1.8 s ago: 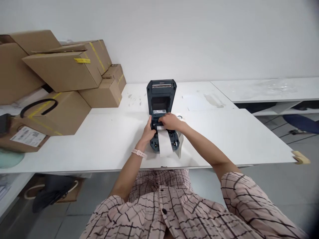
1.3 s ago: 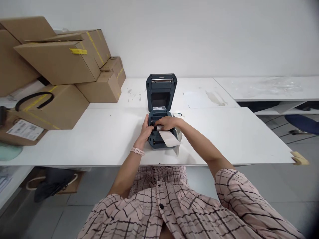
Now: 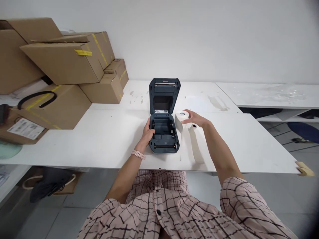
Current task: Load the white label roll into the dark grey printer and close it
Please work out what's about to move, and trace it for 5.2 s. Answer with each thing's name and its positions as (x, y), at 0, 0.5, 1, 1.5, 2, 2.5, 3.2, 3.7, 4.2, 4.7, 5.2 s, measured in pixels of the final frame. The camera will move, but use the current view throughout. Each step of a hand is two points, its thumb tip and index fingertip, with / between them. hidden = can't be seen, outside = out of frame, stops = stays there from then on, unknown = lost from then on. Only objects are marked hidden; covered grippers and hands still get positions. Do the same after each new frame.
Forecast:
dark grey label printer: (163, 119) (164, 118) (164, 118) (163, 117) (164, 120) (164, 130) (164, 130) (164, 130) (165, 131) (166, 129) (163, 117)
large wide white label roll: (181, 119) (163, 126) stops
left hand: (155, 132)/(150, 117) (156, 132)/(150, 117) (156, 131)/(150, 117) (162, 143)/(150, 131) (160, 144)/(150, 132) (155, 137)/(146, 130) (156, 152)/(153, 155) (159, 156)/(153, 166) (152, 143)/(149, 134) (147, 139)/(148, 130) (156, 130)/(151, 119)
right hand: (181, 122)/(179, 113) (161, 134)/(157, 124) (161, 150)/(159, 139) (171, 138)/(167, 130) (187, 92)/(177, 85) (173, 137)/(178, 125) (174, 139)/(178, 127) (169, 141)/(171, 127) (177, 141)/(180, 130) (188, 139)/(183, 127) (168, 92)/(181, 74)

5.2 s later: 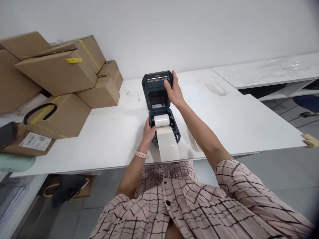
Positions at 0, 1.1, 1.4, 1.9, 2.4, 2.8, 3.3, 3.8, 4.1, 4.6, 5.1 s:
large wide white label roll: (161, 121) (182, 102) (177, 109) stops
small narrow white label roll: (192, 117) (192, 117) (192, 117) (193, 114) (160, 124) stops
left hand: (157, 125)/(150, 115) (154, 126)/(152, 116) (154, 127)/(151, 116) (154, 127)/(152, 115) (155, 126)/(152, 116) (156, 125)/(152, 116) (157, 124)/(152, 115) (157, 124)/(151, 116) (158, 124)/(152, 115) (162, 134)/(152, 125) (151, 136)/(148, 130)
right hand: (161, 85)/(172, 66) (180, 107)/(178, 88) (176, 113)/(175, 98) (192, 117)/(188, 112) (162, 126)/(157, 122) (166, 141)/(160, 138) (168, 143)/(163, 139) (169, 144)/(163, 140) (169, 144)/(162, 140) (175, 119)/(171, 108) (178, 86)/(169, 83)

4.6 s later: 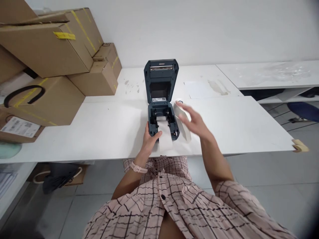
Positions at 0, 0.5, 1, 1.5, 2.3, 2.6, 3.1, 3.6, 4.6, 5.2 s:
dark grey label printer: (161, 105) (163, 110) (163, 119) (163, 119) (163, 119) (163, 119) (164, 112) (161, 107) stops
small narrow white label roll: (161, 118) (161, 118) (161, 118) (161, 118) (161, 118) (161, 118) (161, 118) (161, 118) (163, 121) (210, 124)
left hand: (161, 129)/(150, 119) (149, 131)/(146, 124) (156, 126)/(150, 119) (154, 138)/(152, 140) (147, 139)/(150, 144) (152, 132)/(148, 124) (152, 108)/(145, 98) (156, 119)/(150, 107) (152, 121)/(144, 107) (152, 120)/(145, 108)
right hand: (177, 115)/(173, 103) (184, 80)/(174, 75) (172, 126)/(177, 116) (172, 127)/(176, 116) (164, 132)/(165, 118) (166, 134)/(167, 122) (182, 94)/(184, 75) (165, 88)/(162, 79) (161, 120)/(156, 120) (208, 130)/(200, 123)

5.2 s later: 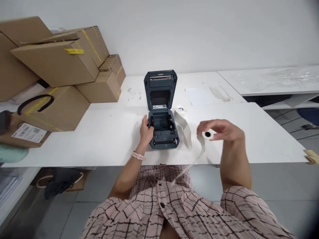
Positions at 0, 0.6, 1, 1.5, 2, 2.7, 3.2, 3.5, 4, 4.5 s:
dark grey label printer: (161, 113) (161, 113) (162, 113) (163, 112) (163, 113) (162, 113) (162, 112) (161, 113) (161, 113) (163, 127)
large wide white label roll: (179, 114) (179, 114) (179, 112) (161, 120) (162, 124) stops
small narrow white label roll: (207, 134) (193, 119) stops
left hand: (153, 127)/(146, 115) (153, 127)/(146, 115) (154, 127)/(145, 114) (152, 127)/(144, 116) (152, 126)/(143, 116) (153, 124)/(146, 116) (154, 123)/(149, 117) (157, 133)/(150, 125) (158, 140)/(150, 129) (143, 132)/(140, 124)
right hand: (207, 139)/(199, 132) (194, 122)/(189, 112) (180, 116)/(177, 107) (162, 128)/(156, 115) (156, 130)/(153, 120) (161, 149)/(156, 144) (161, 150)/(158, 143) (161, 151)/(157, 143) (176, 71)/(173, 66) (179, 126)/(175, 124)

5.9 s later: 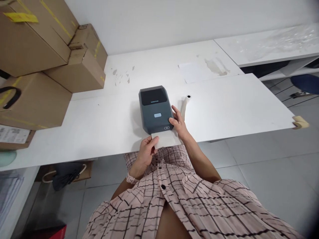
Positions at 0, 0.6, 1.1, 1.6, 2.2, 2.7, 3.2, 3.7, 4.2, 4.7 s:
dark grey label printer: (156, 110) (155, 111) (156, 110) (154, 102) (152, 95) stops
large wide white label roll: (154, 106) (154, 106) (154, 106) (154, 106) (154, 106) (154, 107) (175, 88) (173, 86) (174, 89) (174, 89)
small narrow white label roll: (188, 99) (188, 99) (188, 99) (188, 99) (188, 99) (188, 99) (188, 99) (188, 99) (187, 99) (151, 107)
right hand: (169, 118)/(170, 105) (157, 124)/(153, 112) (175, 121)/(176, 110) (175, 89)/(173, 72) (152, 59)/(162, 31) (153, 113)/(141, 97) (177, 98)/(163, 76) (171, 88)/(171, 72) (189, 99)/(185, 92) (154, 111)/(148, 108)

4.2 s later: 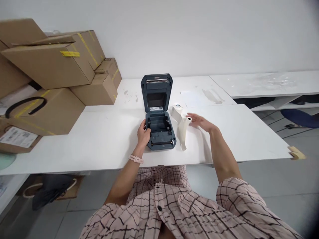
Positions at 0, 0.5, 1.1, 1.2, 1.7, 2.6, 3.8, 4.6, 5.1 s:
dark grey label printer: (159, 115) (159, 114) (159, 113) (159, 113) (159, 113) (159, 113) (160, 128) (160, 127) (161, 123)
small narrow white label roll: (188, 120) (156, 125) (158, 126) (158, 126) (158, 126) (158, 126) hidden hidden hidden
left hand: (150, 129)/(146, 118) (150, 129)/(147, 118) (151, 129)/(147, 119) (152, 128)/(147, 119) (153, 127)/(147, 119) (147, 59)/(151, 71) (153, 156)/(153, 149) (164, 154)/(162, 163) (141, 141)/(143, 140)
right hand: (190, 120)/(187, 114) (158, 128)/(153, 125) (160, 142)/(155, 141) (158, 158)/(156, 145) (162, 152)/(154, 144) (162, 158)/(155, 153) (169, 133)/(170, 121) (158, 139)/(155, 137) (177, 130)/(179, 113)

